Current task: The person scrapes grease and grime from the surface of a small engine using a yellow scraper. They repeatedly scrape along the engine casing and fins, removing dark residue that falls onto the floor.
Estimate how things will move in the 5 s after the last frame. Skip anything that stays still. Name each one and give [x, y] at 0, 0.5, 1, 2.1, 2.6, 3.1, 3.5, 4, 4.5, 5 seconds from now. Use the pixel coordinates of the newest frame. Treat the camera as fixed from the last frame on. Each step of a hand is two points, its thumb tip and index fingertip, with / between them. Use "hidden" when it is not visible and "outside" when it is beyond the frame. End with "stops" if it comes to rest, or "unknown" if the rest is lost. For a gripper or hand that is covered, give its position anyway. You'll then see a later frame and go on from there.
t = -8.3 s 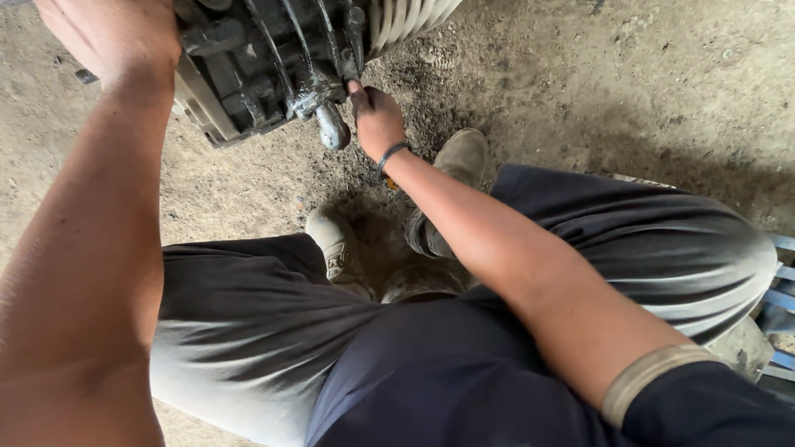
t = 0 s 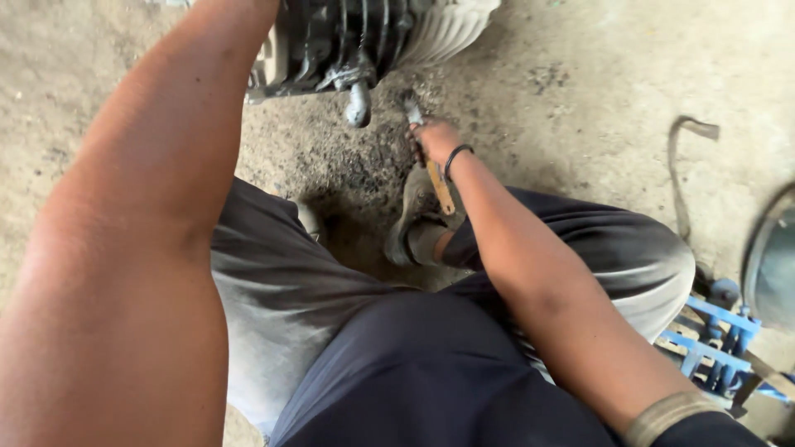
yellow-handled metal scraper: [430, 159] [533, 78] [602, 28] [481, 169] [489, 159] [531, 146] outside [445, 126] [421, 139] [423, 134]
greasy finned engine casing: hidden hidden outside [411, 3] [408, 13] outside outside outside stops
right hand: [412, 124]/[410, 132] [523, 45]/[515, 47] [601, 24]/[602, 36] [478, 170]/[473, 162] [482, 140]/[481, 144] [521, 134]/[532, 129] outside [427, 84]/[427, 78] [424, 111]/[420, 93] [434, 104]/[430, 92]

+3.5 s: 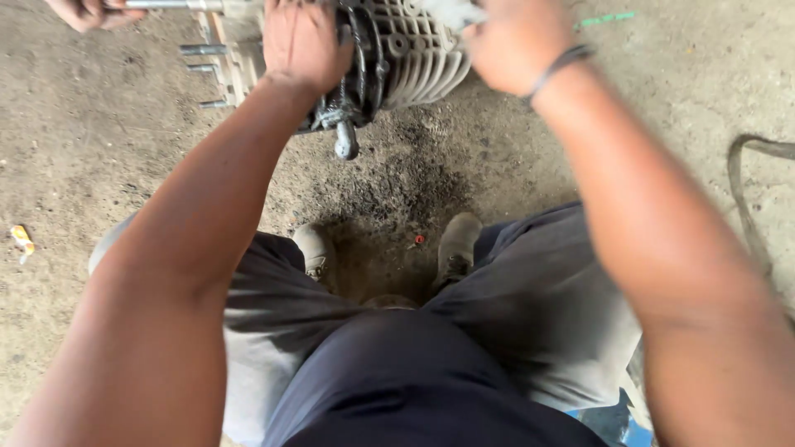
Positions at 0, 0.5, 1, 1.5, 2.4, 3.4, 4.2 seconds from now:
yellow-handled metal scraper: [484, 27] [422, 164] [402, 176] [403, 172] [398, 175] [398, 180] [406, 171]
left hand: [348, 30]/outside [396, 118]/[384, 116] [389, 123]/[386, 128] [405, 111]/[401, 108] [389, 121]/[388, 125] [414, 115]/[379, 102] [413, 106]/[373, 92]
right hand: [467, 26]/[475, 3] [402, 128]/[404, 121] [401, 152]/[399, 135] [410, 145]/[407, 133] [399, 145]/[397, 136] [380, 155]/[393, 161] [396, 145]/[402, 136]

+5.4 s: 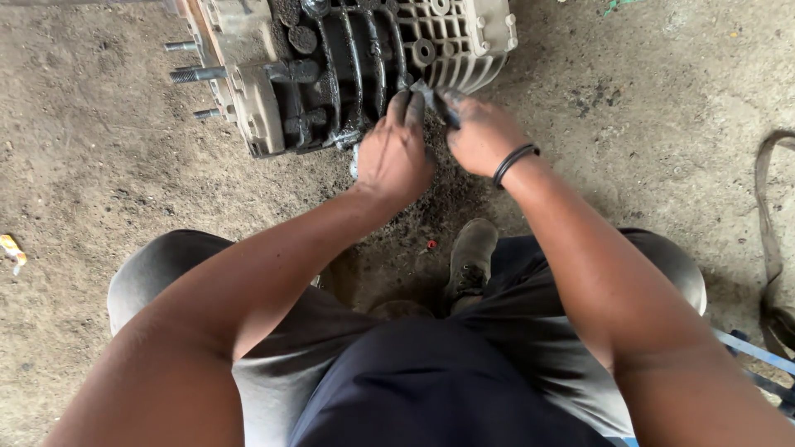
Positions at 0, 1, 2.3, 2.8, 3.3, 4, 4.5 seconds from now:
yellow-handled metal scraper: [460, 127] [461, 148] [477, 120] [444, 99] [422, 90] [413, 90] [419, 74]
greasy finned engine casing: [355, 65] [355, 65] [355, 65] [355, 65] [347, 44] stops
left hand: [412, 158]/[412, 90] [432, 157]/[416, 84] [403, 118]/[406, 103] [295, 33]/[302, 4] outside stops
right hand: [452, 131]/[444, 88] [437, 119]/[434, 101] [464, 125]/[458, 103] [431, 101]/[435, 98] [407, 86]/[415, 85] [405, 87]/[408, 81] [425, 71]/[425, 73]

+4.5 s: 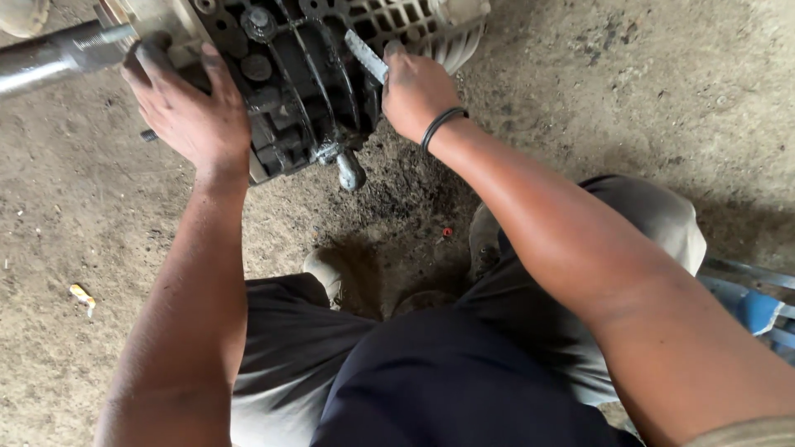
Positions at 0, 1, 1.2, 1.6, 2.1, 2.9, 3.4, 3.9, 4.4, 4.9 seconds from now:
yellow-handled metal scraper: [393, 82] [391, 183] [387, 201] [382, 197] [382, 189] [384, 191] [384, 178] [376, 179] [387, 173] [391, 178]
greasy finned engine casing: [317, 72] [310, 84] [309, 88] [312, 86] [311, 88] [319, 89] [315, 88] stops
left hand: [199, 59]/[158, 42] [198, 56]/[131, 48] [197, 59]/[122, 46] [198, 55]/[124, 45] [198, 59]/[132, 43] [207, 54]/[137, 44] [201, 61]/[124, 42] [195, 58]/[120, 42] [197, 62]/[126, 44] [198, 59]/[131, 41]
right hand: [398, 78]/[399, 79] [367, 162]/[351, 116] [357, 183]/[348, 141] [358, 177]/[351, 141] [355, 163]/[349, 132] [360, 168]/[353, 131] [356, 153]/[352, 124] [356, 158]/[352, 130] stops

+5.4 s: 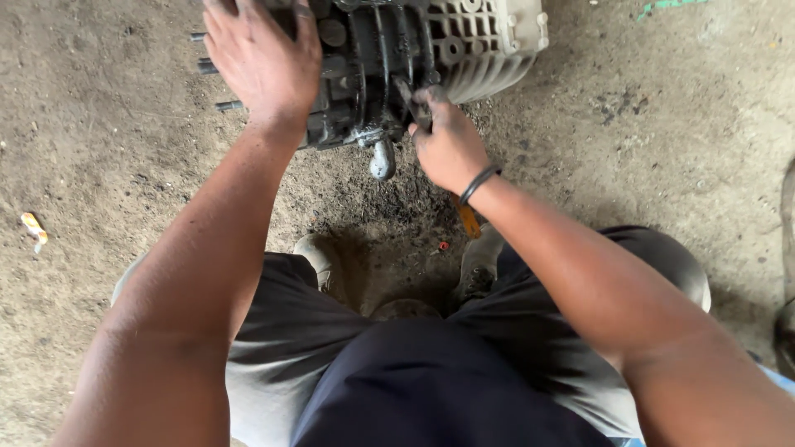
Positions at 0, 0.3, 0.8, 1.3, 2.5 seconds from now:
yellow-handled metal scraper: [439, 159] [433, 158] [461, 118] [478, 130] [558, 132]
left hand: outside [287, 4]/outside [297, 10]/outside [362, 57]/outside [436, 155]/[440, 148]
right hand: [412, 124]/[416, 101] [407, 128]/[412, 104] [436, 87]/[439, 66] [452, 124]/[466, 82] [515, 134]/[531, 134]

